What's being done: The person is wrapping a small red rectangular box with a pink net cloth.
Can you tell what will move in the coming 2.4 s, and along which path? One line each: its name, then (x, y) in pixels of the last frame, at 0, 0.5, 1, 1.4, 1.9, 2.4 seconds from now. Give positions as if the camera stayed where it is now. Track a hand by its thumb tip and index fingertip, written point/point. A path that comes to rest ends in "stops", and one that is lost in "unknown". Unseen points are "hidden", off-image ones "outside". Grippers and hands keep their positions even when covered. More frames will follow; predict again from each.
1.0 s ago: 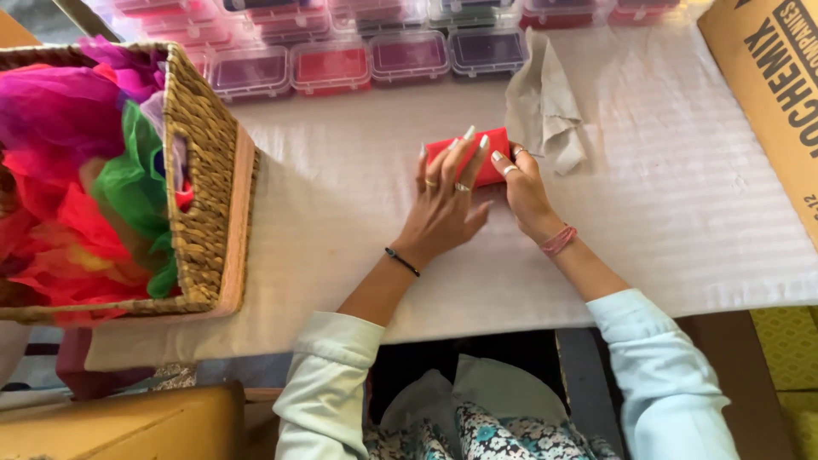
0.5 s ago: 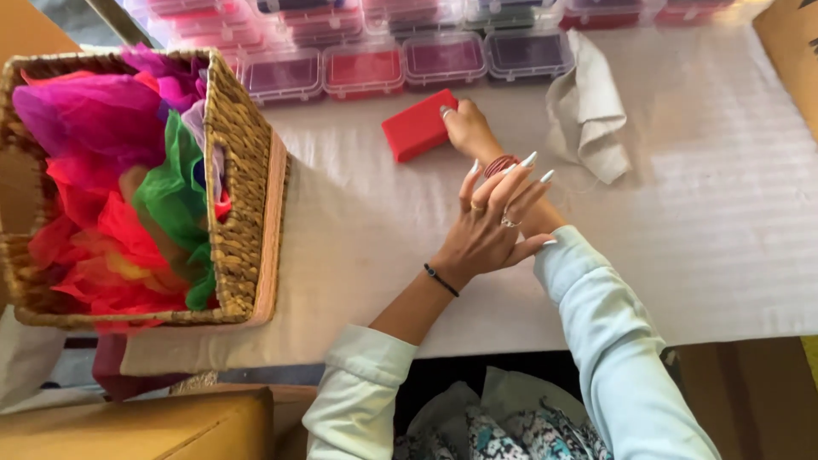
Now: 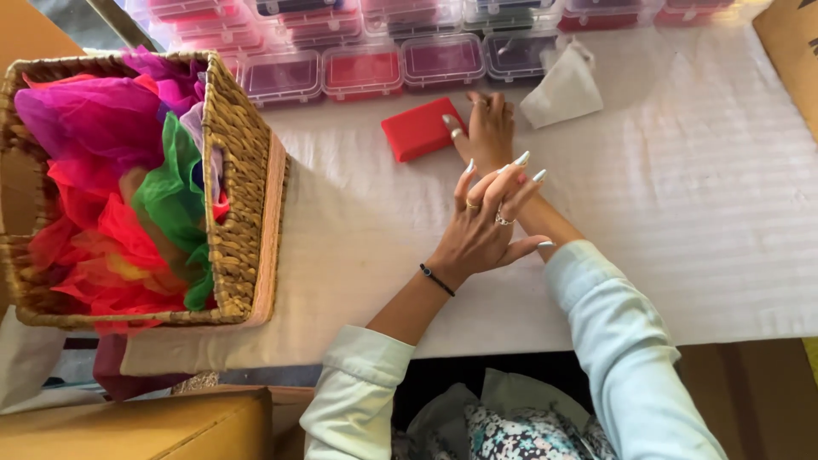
off-white cloth rag: (564, 89) (581, 96) (599, 96) (585, 111) (576, 106) (576, 106)
left hand: (553, 242)/(537, 177) (543, 231)/(527, 171) outside outside outside outside
right hand: (449, 122)/(472, 99) (567, 147)/(576, 123) (572, 151)/(583, 127) (567, 153)/(579, 132) (565, 153)/(575, 138) (563, 141)/(573, 123)

